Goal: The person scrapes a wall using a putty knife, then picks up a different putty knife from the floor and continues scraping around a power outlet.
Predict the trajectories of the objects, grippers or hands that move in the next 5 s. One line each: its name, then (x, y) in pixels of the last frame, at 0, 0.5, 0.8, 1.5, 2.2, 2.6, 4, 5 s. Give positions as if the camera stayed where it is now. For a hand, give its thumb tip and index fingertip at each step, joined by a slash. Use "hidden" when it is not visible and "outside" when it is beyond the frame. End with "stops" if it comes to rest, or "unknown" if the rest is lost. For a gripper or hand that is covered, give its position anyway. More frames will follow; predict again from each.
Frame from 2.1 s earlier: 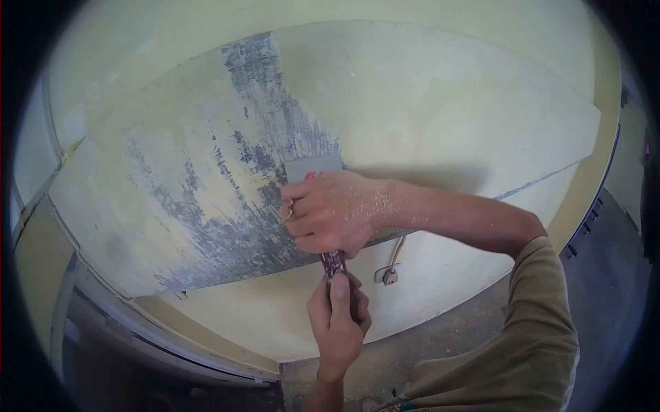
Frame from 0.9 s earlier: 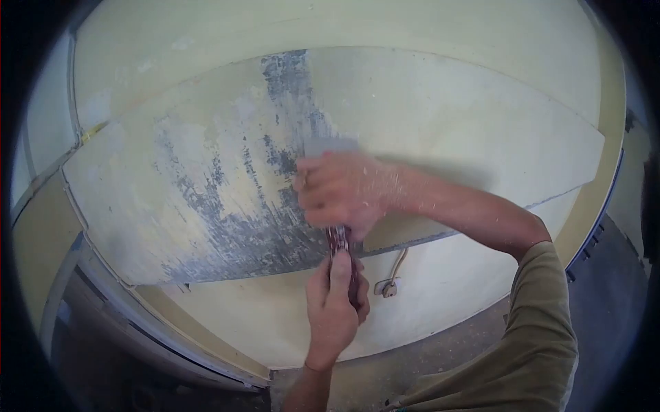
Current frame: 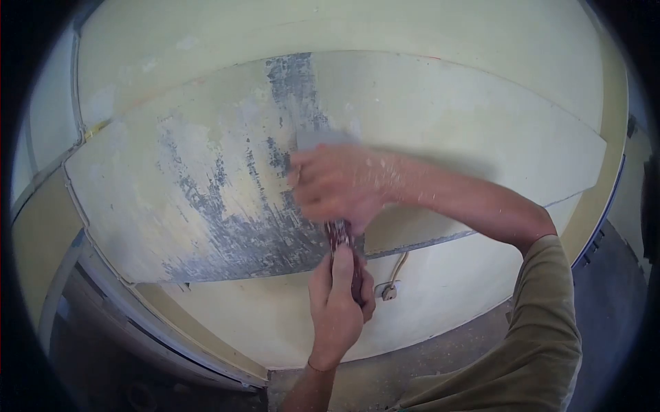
putty knife with dark red handle: (336, 205) (336, 226) (332, 217) (325, 197) (312, 186) (315, 224) (305, 205) (332, 325)
left hand: (337, 248)/(361, 270) (340, 252)/(362, 271) (332, 247)/(358, 268) (328, 237)/(353, 261) (311, 224)/(338, 253) (316, 256)/(338, 279) (307, 236)/(329, 264) (327, 355)/(340, 365)
right hand: (351, 227)/(330, 216) (349, 231)/(332, 216) (344, 225)/(328, 209) (351, 214)/(326, 201) (332, 209)/(311, 191) (335, 236)/(312, 221) (326, 215)/(304, 195) (339, 331)/(325, 323)

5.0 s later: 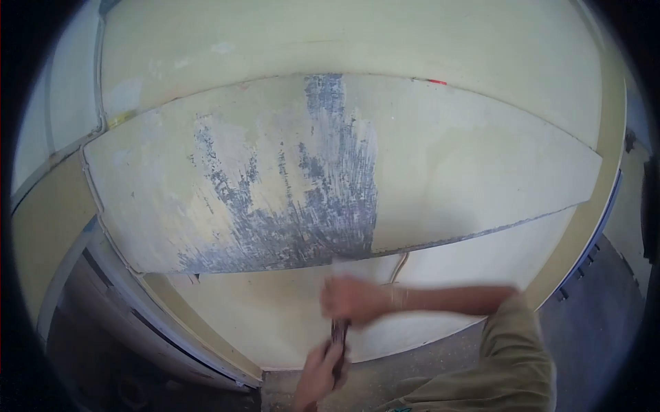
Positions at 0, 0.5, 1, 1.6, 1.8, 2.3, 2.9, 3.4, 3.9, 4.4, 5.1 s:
putty knife with dark red handle: (341, 314) outside (348, 361) (326, 370) (331, 377) (364, 317) (361, 304) (358, 300) (359, 306) (358, 302) (360, 300)
left hand: (337, 340)/(348, 352) outside (351, 380)/(357, 379) (320, 387)/(327, 390) (331, 394)/(336, 397) (372, 338)/(374, 337) (368, 319)/(372, 321) (362, 315)/(369, 325) (366, 321)/(370, 329) (363, 317)/(367, 326) (366, 315)/(370, 326)
right hand: (347, 321)/(334, 313) (418, 391)/(420, 399) (373, 364)/(372, 359) (350, 361)/(330, 348) (373, 350)/(360, 335) (361, 323)/(360, 316) (362, 312)/(358, 304) (362, 307)/(360, 299) (363, 311)/(360, 305) (362, 305)/(359, 299) (366, 306)/(361, 299)

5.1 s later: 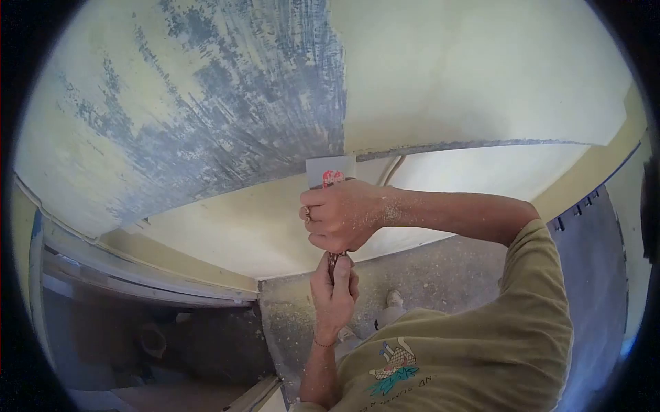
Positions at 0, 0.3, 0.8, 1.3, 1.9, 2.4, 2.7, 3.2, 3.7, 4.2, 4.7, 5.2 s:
left hand: (342, 255)/(349, 267) (343, 258)/(351, 269) (353, 261)/(363, 269) (341, 260)/(361, 274) (341, 253)/(355, 267) (337, 249)/(350, 273) (330, 249)/(345, 274) (334, 250)/(350, 272) (334, 254)/(350, 270) (333, 248)/(350, 263) (334, 256)/(351, 271) (333, 247)/(351, 262)

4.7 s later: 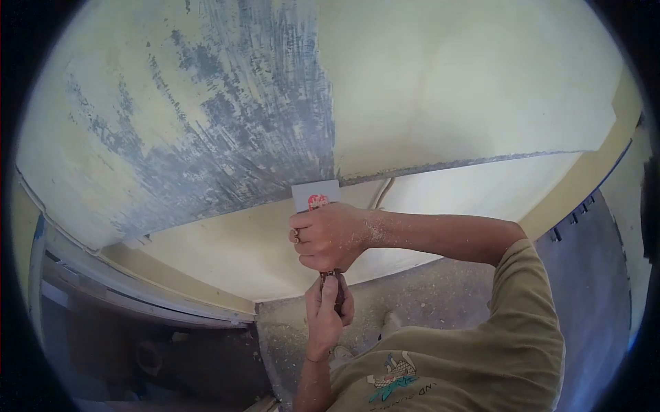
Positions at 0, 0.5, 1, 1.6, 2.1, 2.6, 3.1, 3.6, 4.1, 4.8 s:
putty knife with dark red handle: (325, 248) (323, 235) (324, 241) (321, 244) (327, 195) (325, 247) (327, 248) (313, 210) (322, 243) (324, 240)
left hand: (327, 272)/(344, 287) (325, 263)/(342, 278) (324, 269)/(342, 286) (321, 270)/(338, 291) (328, 230)/(348, 257) (326, 275)/(343, 292) (335, 276)/(351, 299) (306, 239)/(326, 262) (322, 271)/(342, 285) (326, 271)/(347, 286)
right hand: (334, 260)/(325, 250) (330, 248)/(320, 236) (328, 254)/(320, 245) (329, 258)/(319, 245) (335, 213)/(319, 198) (332, 260)/(322, 249) (335, 265)/(324, 252) (316, 227)/(307, 210) (332, 256)/(322, 244) (334, 252)/(320, 243)

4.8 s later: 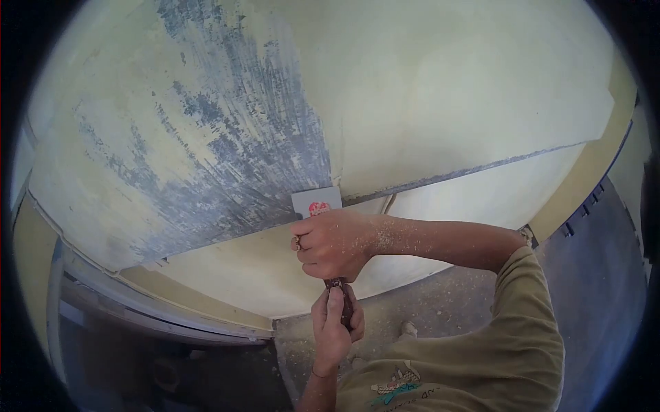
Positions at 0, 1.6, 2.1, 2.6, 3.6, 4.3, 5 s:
putty knife with dark red handle: (329, 257) (308, 380) (337, 373) (377, 384) (468, 395) (400, 383) (346, 262)
left hand: (331, 285)/(352, 298) (306, 379)/(316, 382) (334, 361)/(345, 364) (321, 350)/(333, 353) outside (420, 381)/(419, 377) (364, 271)/(348, 268)
right hand: (339, 268)/(326, 260) (437, 346)/(440, 329) (427, 349)/(428, 337) (397, 353)/(392, 345) (466, 401)/(465, 399) (402, 396)/(404, 375) (349, 294)/(349, 290)

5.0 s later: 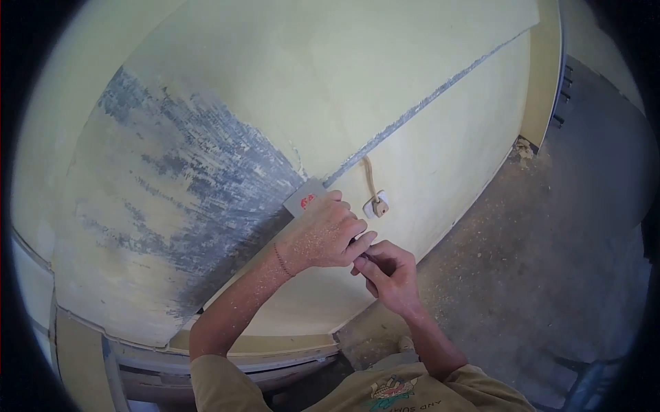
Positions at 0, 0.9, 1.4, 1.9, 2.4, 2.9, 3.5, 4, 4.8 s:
putty knife with dark red handle: (343, 235) (327, 221) (334, 227) (335, 230) (333, 226) (334, 226) (308, 203) (339, 225) (333, 222)
left hand: (363, 236)/(348, 240) (346, 222)/(329, 225) (353, 231)/(334, 232) (350, 232)/(335, 230) (349, 228)/(334, 228) (352, 229)/(336, 228) (323, 204)/(307, 202) (357, 224)/(340, 224) (351, 223)/(333, 222)
right hand: (359, 263)/(358, 259) (347, 248)/(352, 248) (354, 252)/(357, 254) (353, 252)/(356, 255) (353, 250)/(355, 254) (355, 248)/(357, 252) (323, 233)/(328, 241) (356, 248)/(357, 251) (354, 246)/(357, 251)

